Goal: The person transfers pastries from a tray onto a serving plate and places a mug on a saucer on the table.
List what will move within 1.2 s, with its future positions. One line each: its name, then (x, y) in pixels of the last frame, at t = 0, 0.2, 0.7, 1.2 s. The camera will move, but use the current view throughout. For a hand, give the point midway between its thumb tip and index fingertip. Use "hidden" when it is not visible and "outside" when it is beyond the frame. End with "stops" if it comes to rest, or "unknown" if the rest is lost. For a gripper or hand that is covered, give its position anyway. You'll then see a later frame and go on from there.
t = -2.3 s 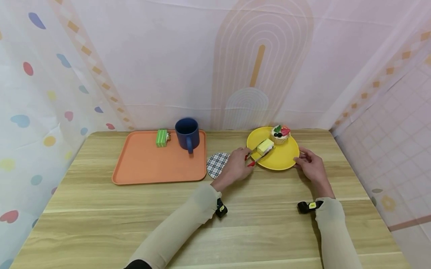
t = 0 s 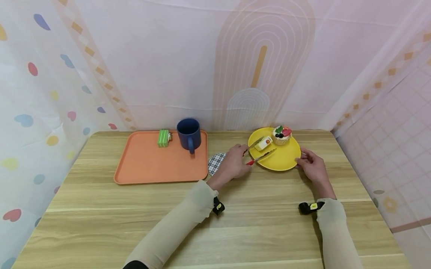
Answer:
metal tongs with red handles: (254, 155) (253, 153) (250, 152) (243, 153)

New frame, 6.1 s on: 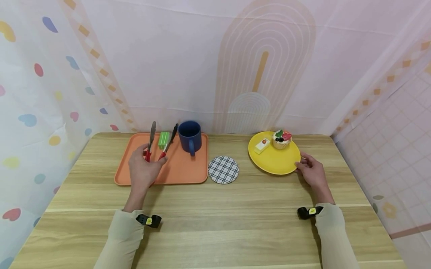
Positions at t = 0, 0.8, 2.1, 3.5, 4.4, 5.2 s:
metal tongs with red handles: (158, 149) (159, 154) (158, 156) (154, 149) (158, 148) (169, 146)
green cake slice: (164, 140) (164, 140) (164, 139) (162, 130) (169, 126) (181, 125)
left hand: (149, 150) (150, 156) (149, 159) (146, 152) (152, 150) (163, 149)

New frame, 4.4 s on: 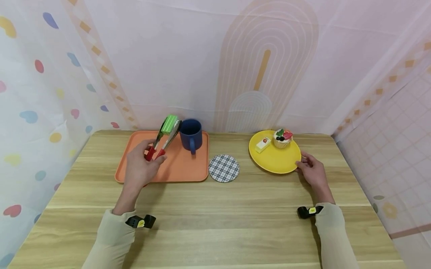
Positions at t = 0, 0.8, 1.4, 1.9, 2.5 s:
metal tongs with red handles: (159, 146) (170, 144) (179, 143) (186, 145) (195, 147)
green cake slice: (170, 124) (182, 123) (193, 124) (200, 126) (210, 129)
left hand: (153, 148) (163, 147) (172, 147) (178, 148) (188, 151)

